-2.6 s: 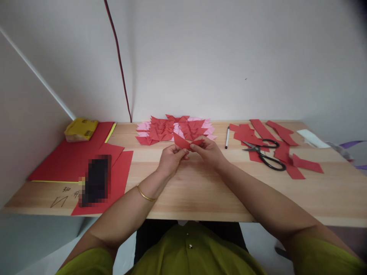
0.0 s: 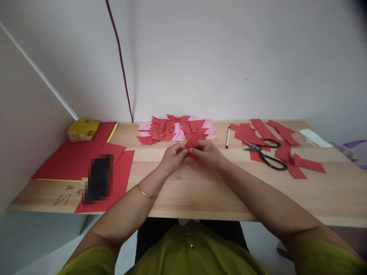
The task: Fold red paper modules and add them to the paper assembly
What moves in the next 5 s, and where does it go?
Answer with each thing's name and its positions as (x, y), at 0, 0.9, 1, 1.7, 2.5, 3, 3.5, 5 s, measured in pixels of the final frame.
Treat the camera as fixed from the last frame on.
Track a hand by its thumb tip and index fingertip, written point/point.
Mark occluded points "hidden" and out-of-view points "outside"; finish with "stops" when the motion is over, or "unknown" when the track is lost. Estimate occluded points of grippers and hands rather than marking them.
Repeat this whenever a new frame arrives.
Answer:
red paper strip: (192, 142) (191, 150) (191, 150) (189, 154) (190, 154) (189, 155) (189, 158) (190, 148)
right hand: (190, 150)/(193, 151) (188, 152)/(186, 148) (189, 150)/(187, 145) (189, 151)/(190, 149) (191, 154)/(189, 152) (195, 148)/(190, 143) (190, 152)/(193, 156) (193, 145)/(194, 146)

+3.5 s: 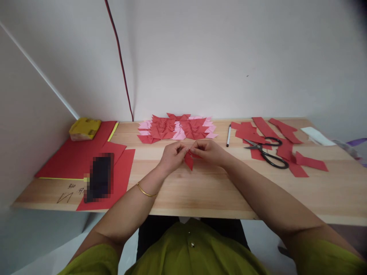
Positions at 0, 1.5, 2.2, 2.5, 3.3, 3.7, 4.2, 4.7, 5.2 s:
red paper strip: (189, 157) (190, 146) (191, 146) (190, 145) (192, 145) (191, 145) (190, 146) (193, 143) (194, 146)
left hand: (189, 149)/(187, 153) (191, 151)/(189, 150) (191, 152)/(189, 152) (191, 151)/(188, 152) (191, 149)/(189, 150) (190, 147)/(187, 149) (185, 141)/(188, 149) (190, 151)/(188, 155) (190, 154)/(186, 158)
right hand: (190, 150)/(194, 154) (193, 144)/(194, 145) (193, 144)/(194, 145) (192, 143)/(193, 144) (191, 148)/(193, 152) (190, 149)/(194, 153) (190, 150)/(195, 154) (191, 148)/(193, 151) (193, 151)/(191, 148)

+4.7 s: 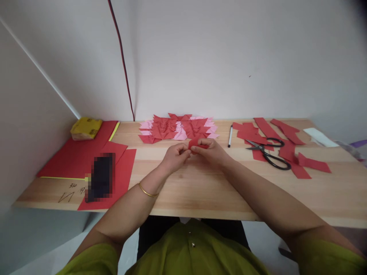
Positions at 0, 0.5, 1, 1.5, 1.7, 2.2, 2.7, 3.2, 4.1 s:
right hand: (192, 148)/(194, 151) (195, 151)/(192, 148) (206, 130)/(197, 142) (193, 149)/(198, 153) (194, 147)/(198, 154) (193, 151)/(192, 155) (194, 151)/(195, 153) (194, 150)/(193, 154) (195, 152)/(192, 150)

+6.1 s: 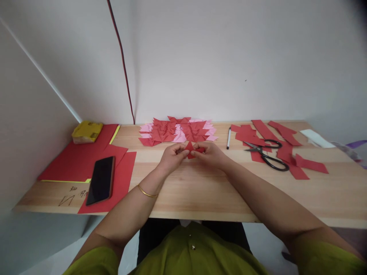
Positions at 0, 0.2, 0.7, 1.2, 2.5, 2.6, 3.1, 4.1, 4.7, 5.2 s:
right hand: (192, 153)/(192, 154) (192, 152)/(194, 154) (191, 152)/(193, 155) (192, 152)/(192, 153) (193, 154)/(192, 145) (192, 153)/(192, 148) (193, 149)/(194, 142) (195, 153)/(194, 153) (195, 152)/(196, 150) (194, 152)/(196, 151)

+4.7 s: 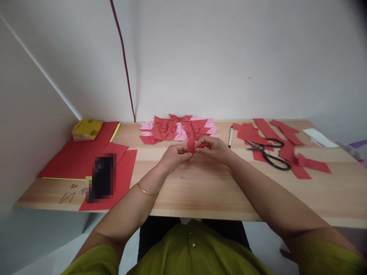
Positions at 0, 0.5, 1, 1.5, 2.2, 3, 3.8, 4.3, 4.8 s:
red paper strip: (192, 146) (192, 146) (191, 145) (194, 146) (194, 145) (195, 146) (195, 153) stops

